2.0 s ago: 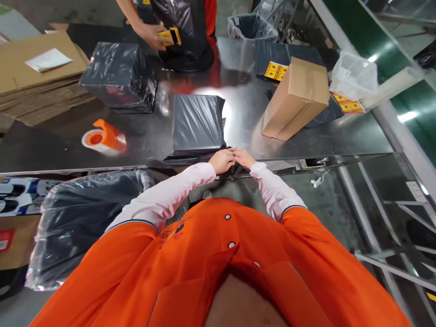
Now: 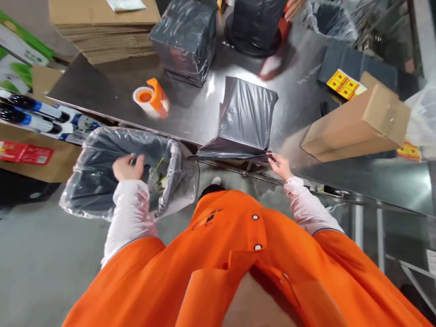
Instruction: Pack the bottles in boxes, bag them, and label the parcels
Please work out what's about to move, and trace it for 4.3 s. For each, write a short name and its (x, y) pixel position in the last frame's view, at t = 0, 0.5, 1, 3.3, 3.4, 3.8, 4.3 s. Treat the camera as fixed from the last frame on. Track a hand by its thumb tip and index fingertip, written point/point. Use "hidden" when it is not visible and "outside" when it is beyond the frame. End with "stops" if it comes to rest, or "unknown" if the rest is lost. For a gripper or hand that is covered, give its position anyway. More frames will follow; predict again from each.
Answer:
parcel wrapped in dark gray plastic: (245, 118) (247, 114) (247, 116) hidden (236, 126) (235, 132) (236, 124)
orange tape dispenser: (151, 98) (151, 98) (151, 98) (151, 98) (156, 99) (169, 101) (231, 84)
left hand: (151, 156)/(152, 161) (225, 161)/(229, 152) (204, 145)/(202, 143) (188, 88)/(186, 91) unknown

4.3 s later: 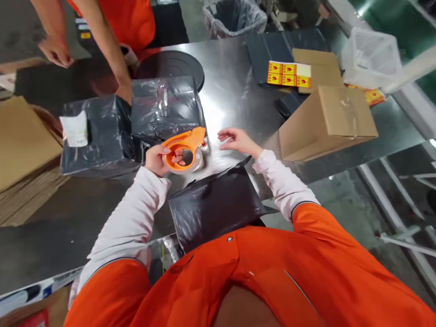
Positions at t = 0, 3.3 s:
parcel wrapped in dark gray plastic: (217, 207) (170, 221)
orange tape dispenser: (184, 152) (171, 222)
left hand: (169, 151)/(186, 140) (151, 236)/(153, 218)
right hand: (219, 148)/(218, 135) (198, 255)/(191, 220)

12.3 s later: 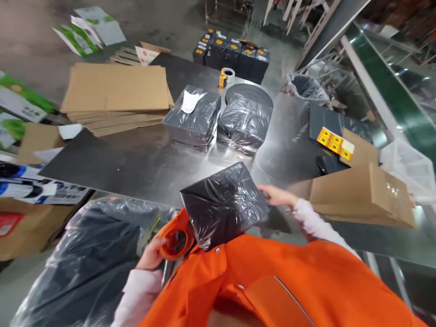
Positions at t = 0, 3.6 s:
parcel wrapped in dark gray plastic: (223, 204) (260, 176)
orange tape dispenser: (176, 237) (204, 179)
left hand: (170, 237)/(175, 223) (242, 205)/(250, 192)
right hand: (255, 207)/(246, 193) (307, 182)/(297, 187)

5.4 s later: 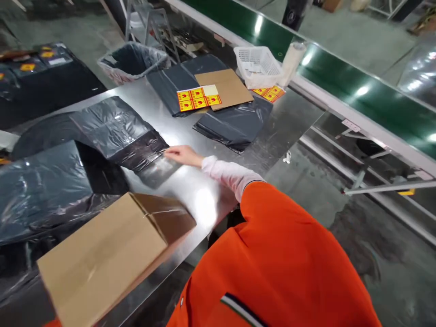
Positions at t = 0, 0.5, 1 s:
right hand: (170, 155)/(167, 158) (230, 137)/(230, 135) unknown

